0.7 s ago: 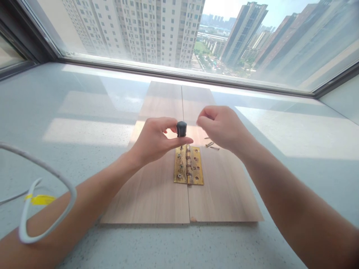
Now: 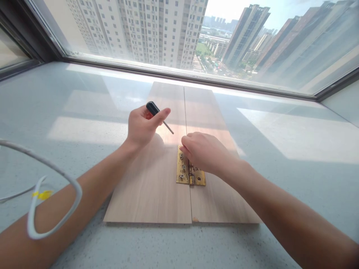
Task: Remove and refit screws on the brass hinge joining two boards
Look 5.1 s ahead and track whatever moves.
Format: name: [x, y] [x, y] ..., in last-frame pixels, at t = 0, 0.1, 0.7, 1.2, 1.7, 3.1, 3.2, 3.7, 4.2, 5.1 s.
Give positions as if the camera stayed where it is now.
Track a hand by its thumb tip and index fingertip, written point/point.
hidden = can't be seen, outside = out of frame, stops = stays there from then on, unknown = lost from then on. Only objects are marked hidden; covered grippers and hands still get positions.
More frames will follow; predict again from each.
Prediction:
black-handled screwdriver: [158, 116] [157, 117] [161, 119] [161, 119] [167, 125] [182, 138] [182, 137] [182, 138] [190, 143] [186, 141]
small metal screw: hidden hidden hidden [183, 144] [211, 139] [211, 139] [211, 139] [211, 139] [211, 139] hidden
left hand: [169, 109]/[159, 122] [167, 110]/[159, 122] [172, 112]/[163, 124] [172, 112]/[163, 125] [179, 120]/[164, 133] [183, 147]/[187, 144] [183, 146]/[187, 145] [182, 147]/[187, 148] [192, 151]/[184, 150] [185, 151]/[185, 150]
right hand: [184, 147]/[189, 153] [186, 148]/[189, 153] [182, 150]/[190, 146] [191, 142]/[190, 146] [220, 139]/[216, 140] [220, 141]/[218, 144] [220, 141]/[218, 144] [220, 141]/[218, 145] [219, 131]/[216, 141] [182, 137]/[195, 144]

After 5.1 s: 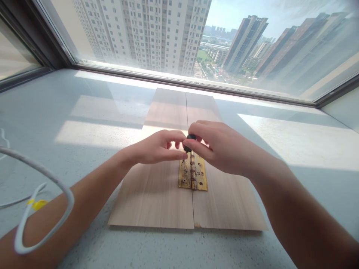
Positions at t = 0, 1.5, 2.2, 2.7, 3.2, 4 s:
left hand: [188, 156]/[187, 155] [189, 149]/[201, 151] [189, 151]/[192, 151] [190, 154]/[201, 153] [194, 151]/[194, 150] [192, 152]/[199, 153]
right hand: [185, 143]/[197, 149] [191, 136]/[209, 147] [191, 144]/[196, 152] [195, 147]/[195, 152] [190, 139]/[198, 146] [188, 146]/[193, 152]

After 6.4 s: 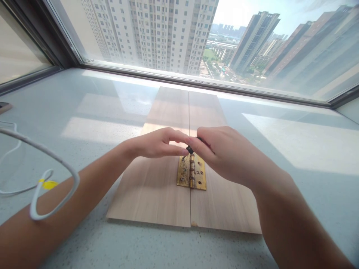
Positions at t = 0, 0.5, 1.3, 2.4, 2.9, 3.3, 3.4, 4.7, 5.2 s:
left hand: [189, 153]/[199, 157] [191, 148]/[194, 150] [190, 151]/[196, 157] [188, 149]/[189, 153] [191, 151]/[192, 152] [189, 149]/[196, 150] [189, 149]/[195, 148] [189, 152]/[192, 152] [196, 148]/[192, 151]
right hand: [188, 137]/[210, 154] [189, 135]/[204, 147] [188, 136]/[208, 153] [190, 144]/[197, 155] [194, 140]/[201, 141] [188, 135]/[205, 146] [186, 135]/[202, 146] [210, 110]/[211, 132] [187, 130]/[210, 147]

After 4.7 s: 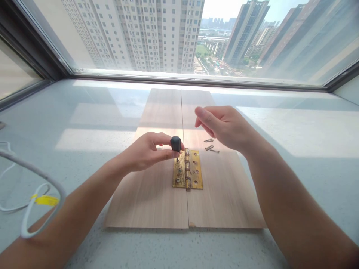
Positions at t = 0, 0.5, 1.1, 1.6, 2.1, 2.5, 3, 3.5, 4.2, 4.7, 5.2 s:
black-handled screwdriver: [176, 146] [179, 146] [178, 152] [181, 147] [180, 150] [180, 145] [173, 147] [178, 145] [181, 150] [183, 149] [184, 145]
left hand: [180, 153]/[184, 152] [187, 148]/[184, 152] [176, 151]/[184, 152] [181, 151]/[186, 146] [182, 155]/[193, 157] [181, 147]/[189, 146] [180, 151]/[178, 149] [181, 149]/[186, 150] [180, 151]/[188, 150] [183, 151]/[186, 152] [182, 151]/[184, 149]
right hand: [193, 109]/[200, 130] [173, 131]/[199, 146] [168, 141]/[193, 149] [178, 128]/[212, 141] [177, 138]/[199, 153] [178, 133]/[198, 144] [170, 138]/[196, 151] [179, 137]/[202, 148] [175, 134]/[198, 146] [177, 135]/[200, 149] [169, 139]/[198, 152]

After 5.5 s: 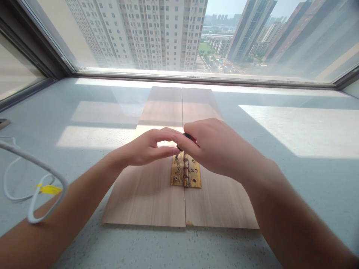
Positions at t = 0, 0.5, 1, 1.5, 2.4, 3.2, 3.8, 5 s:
black-handled screwdriver: [181, 147] [177, 144] [181, 144] [171, 142] [178, 142] [174, 141] [183, 140] [184, 140]
left hand: [180, 151]/[187, 156] [182, 148]/[183, 144] [181, 152]/[188, 151] [176, 150]/[169, 152] [178, 151]/[176, 150] [179, 150]/[171, 152] [183, 150]/[182, 147] [186, 150]/[176, 150]
right hand: [176, 134]/[199, 150] [168, 131]/[194, 148] [179, 140]/[194, 151] [160, 138]/[191, 153] [170, 136]/[191, 151] [160, 139]/[193, 153] [174, 138]/[198, 149] [164, 131]/[198, 148]

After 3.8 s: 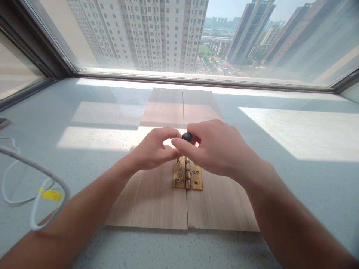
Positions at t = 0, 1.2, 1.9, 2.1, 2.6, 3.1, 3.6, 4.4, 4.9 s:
left hand: [185, 152]/[185, 150] [188, 153]/[179, 152] [183, 151]/[179, 150] [184, 150]/[174, 149] [185, 152]/[182, 151] [184, 150]/[185, 152] [186, 153]/[183, 150] [185, 158]/[188, 155] [189, 155]/[185, 150]
right hand: [177, 140]/[202, 151] [168, 134]/[201, 151] [173, 142]/[196, 154] [175, 137]/[196, 153] [175, 137]/[194, 148] [178, 140]/[190, 149] [177, 140]/[192, 150] [178, 148]/[187, 154] [175, 142]/[188, 147]

